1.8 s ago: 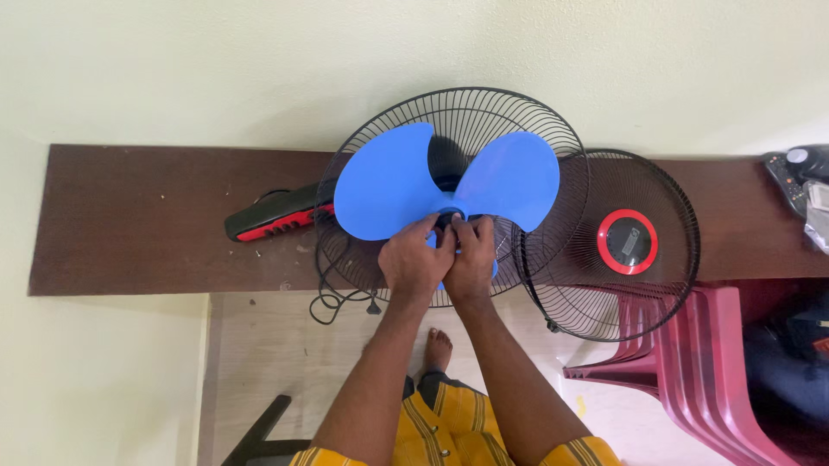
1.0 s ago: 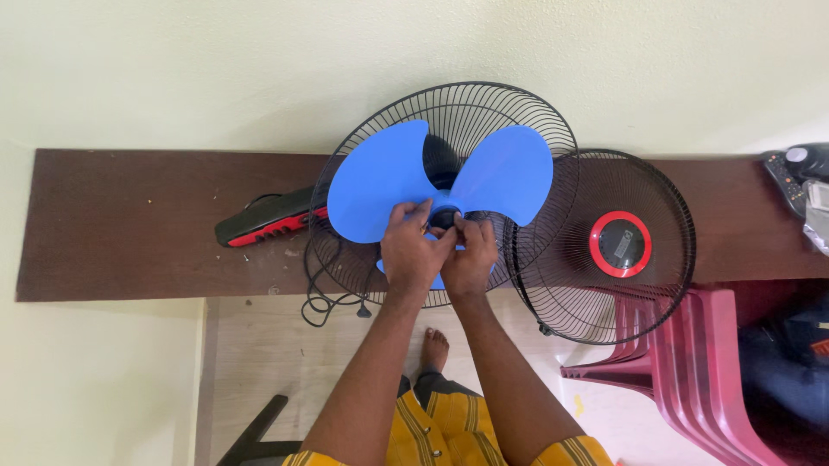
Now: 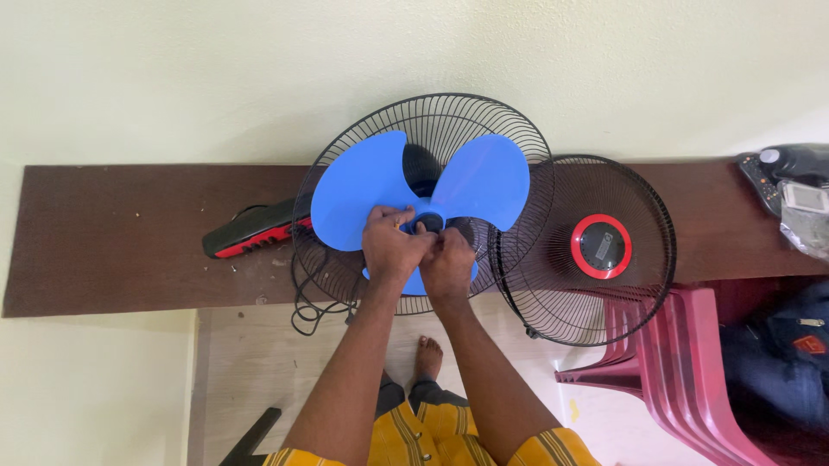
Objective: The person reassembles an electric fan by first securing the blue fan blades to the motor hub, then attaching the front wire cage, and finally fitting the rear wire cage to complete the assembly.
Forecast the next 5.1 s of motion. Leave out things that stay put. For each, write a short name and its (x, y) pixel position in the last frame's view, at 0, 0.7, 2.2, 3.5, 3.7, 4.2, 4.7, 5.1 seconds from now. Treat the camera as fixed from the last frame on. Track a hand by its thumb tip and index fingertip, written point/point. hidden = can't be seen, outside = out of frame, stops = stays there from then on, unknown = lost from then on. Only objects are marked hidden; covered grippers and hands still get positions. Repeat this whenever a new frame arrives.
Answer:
left hand: (429, 234)/(411, 208) (428, 232)/(409, 210) (431, 228)/(412, 216) (427, 210)/(412, 216) (419, 208)/(411, 211) (418, 214)/(413, 212) (420, 213)/(410, 211) (416, 221)/(410, 212)
right hand: (421, 231)/(439, 245) (417, 229)/(436, 240) (422, 231)/(436, 245) (418, 232)/(434, 232) (431, 221)/(431, 240) (422, 231)/(430, 231) (419, 232)/(439, 240) (425, 237)/(436, 231)

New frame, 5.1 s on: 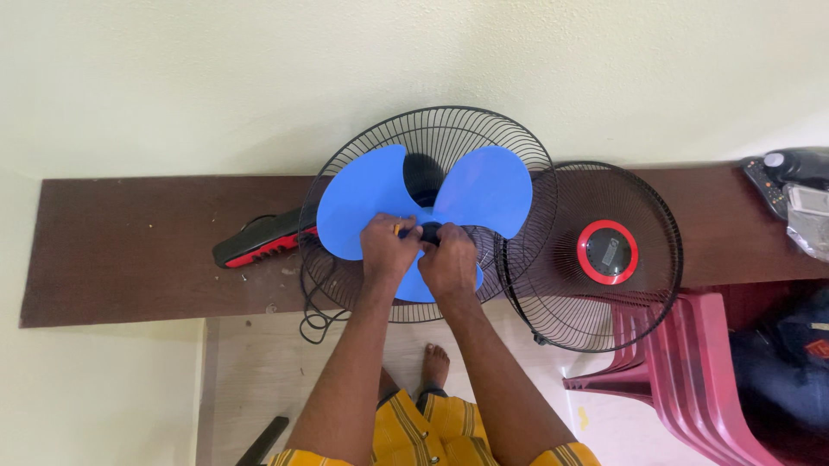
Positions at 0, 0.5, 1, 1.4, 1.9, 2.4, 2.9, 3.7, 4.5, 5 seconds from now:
right hand: (428, 244)/(438, 238) (418, 246)/(438, 234) (428, 248)/(430, 242) (423, 239)/(436, 248) (424, 235)/(438, 244) (417, 239)/(434, 252) (417, 243)/(438, 237) (425, 242)/(438, 244) (426, 245)/(420, 232) (431, 248)/(426, 231)

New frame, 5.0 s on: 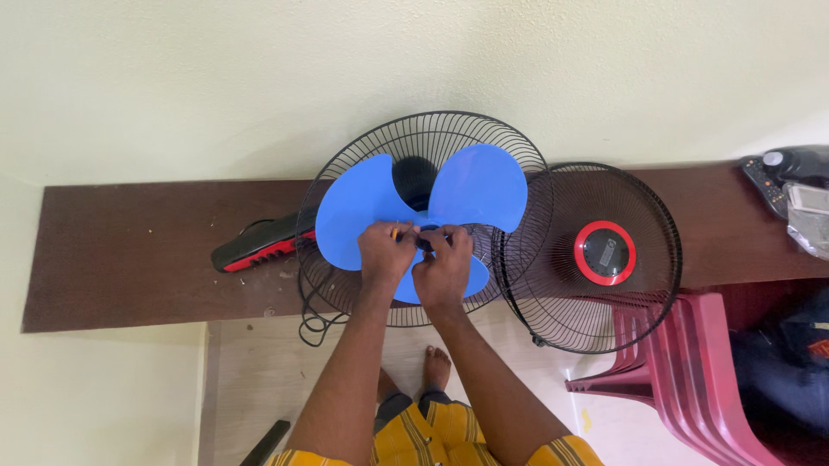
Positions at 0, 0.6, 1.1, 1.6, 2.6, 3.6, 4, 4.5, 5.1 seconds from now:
left hand: (416, 227)/(409, 225) (419, 230)/(408, 227) (414, 220)/(411, 223) (424, 224)/(408, 244) (425, 222)/(411, 249) (419, 227)/(415, 252) (425, 235)/(416, 244) (444, 239)/(436, 243) (510, 261)/(506, 263)
right hand: (430, 250)/(425, 234) (421, 247)/(432, 237) (434, 229)/(431, 240) (428, 232)/(438, 247) (430, 234)/(424, 241) (426, 239)/(441, 244) (452, 248)/(455, 253) (474, 259)/(481, 254) (572, 278)/(572, 278)

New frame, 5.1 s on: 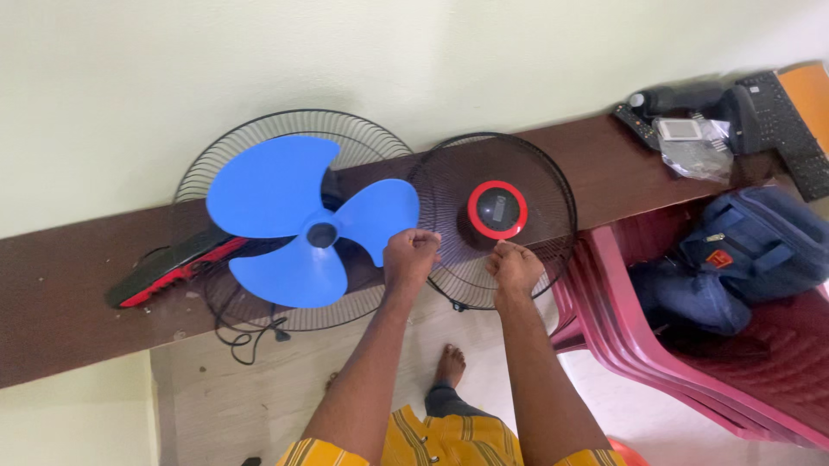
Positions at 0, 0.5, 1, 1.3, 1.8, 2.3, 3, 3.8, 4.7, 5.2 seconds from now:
front wire cage with red-ringed badge: (497, 210) (497, 210) (495, 184) (502, 178) (509, 170) (513, 160) (542, 146) stops
thin black cage rim ring: (492, 221) (492, 221) (477, 200) (479, 204) (474, 210) (469, 210) (483, 220) (467, 242) (452, 350) (452, 350)
left hand: (437, 236)/(435, 240) (407, 260)/(389, 272) (422, 254)/(389, 274) (421, 247)/(412, 273) (418, 247)/(398, 277) (398, 242)/(404, 273) (416, 229)/(441, 245) (423, 216)/(428, 222) stops
right hand: (499, 243)/(500, 243) (505, 258)/(508, 266) (515, 252)/(520, 269) (525, 254)/(519, 274) (549, 266)/(532, 272) (552, 263)/(533, 268) (589, 246)/(582, 255) (584, 253)/(562, 246) stops

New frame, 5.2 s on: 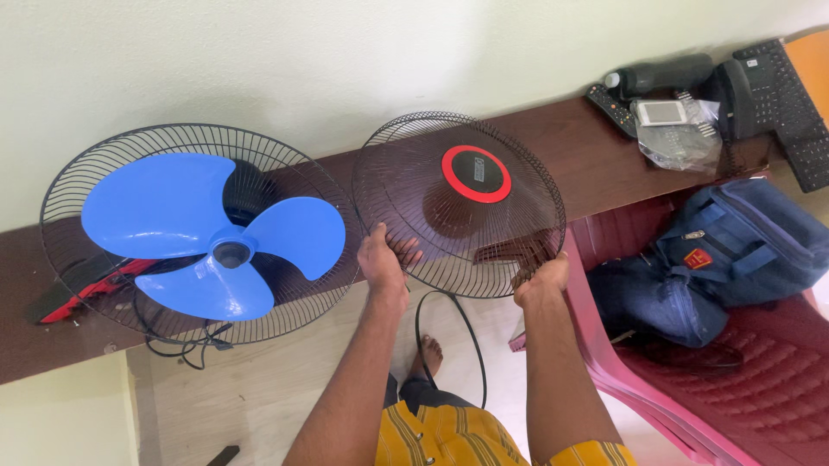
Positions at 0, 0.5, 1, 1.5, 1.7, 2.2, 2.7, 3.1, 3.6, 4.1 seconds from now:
blue three-blade fan propeller: (229, 241) (229, 241) (229, 241) (229, 241) (229, 241) (229, 241) (229, 241) (229, 241) (229, 241) (231, 260)
front wire cage with red-ringed badge: (475, 173) (477, 176) (496, 196) (366, 257) (309, 266) (279, 292) (289, 285) (281, 291) (260, 296) (259, 292)
black and red fan body with rear wire cage: (228, 207) (228, 207) (228, 207) (228, 207) (228, 207) (228, 207) (228, 207) (228, 207) (228, 207) (229, 234)
left hand: (381, 225)/(388, 233) (382, 228)/(387, 237) (359, 259)/(359, 267) (204, 327)/(222, 324) (148, 357)/(163, 337) (91, 364)/(134, 353) (126, 335)/(152, 335) (123, 342)/(152, 355) (108, 351)/(113, 343) (112, 352)/(109, 342)
right hand: (565, 254)/(538, 246) (561, 256)/(539, 250) (552, 265)/(533, 278) (478, 220)/(451, 231) (429, 221)/(404, 220) (407, 239)/(385, 230) (411, 234)/(393, 229) (401, 237)/(381, 228) (390, 251)/(373, 238) (381, 243)/(363, 231)

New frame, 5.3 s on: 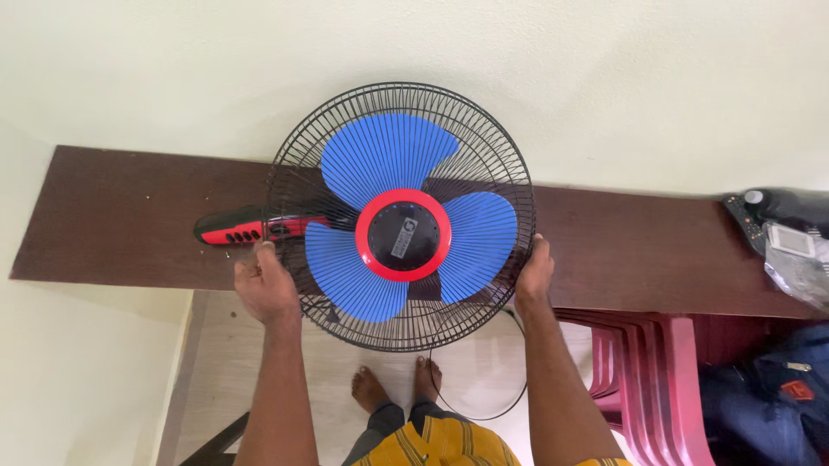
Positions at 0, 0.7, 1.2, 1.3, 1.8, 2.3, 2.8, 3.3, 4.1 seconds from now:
blue three-blade fan propeller: (402, 217) (411, 211) (413, 215) (412, 215) (414, 207) (413, 218) (410, 225) (414, 232) (423, 232)
front wire cage with red-ringed badge: (403, 234) (408, 222) (411, 230) (411, 232) (413, 243) (411, 259) (413, 264) (418, 271) (424, 272)
black and red fan body with rear wire cage: (398, 202) (405, 205) (407, 207) (406, 206) (409, 193) (409, 197) (402, 201) (408, 208) (413, 208)
left hand: (264, 242)/(274, 257) (269, 232)/(275, 251) (312, 231)/(277, 245) (317, 232)/(278, 241) (327, 239)/(276, 239) (327, 269)/(283, 257) (332, 278)/(291, 270) (341, 281)/(292, 261) (344, 280)/(291, 260)
right hand: (540, 237)/(513, 239) (543, 228)/(508, 228) (541, 214)/(516, 221) (542, 220)/(522, 222) (544, 224)/(527, 225) (572, 208)/(535, 205) (551, 196)/(526, 206) (552, 218)/(530, 218) (552, 228)/(526, 213)

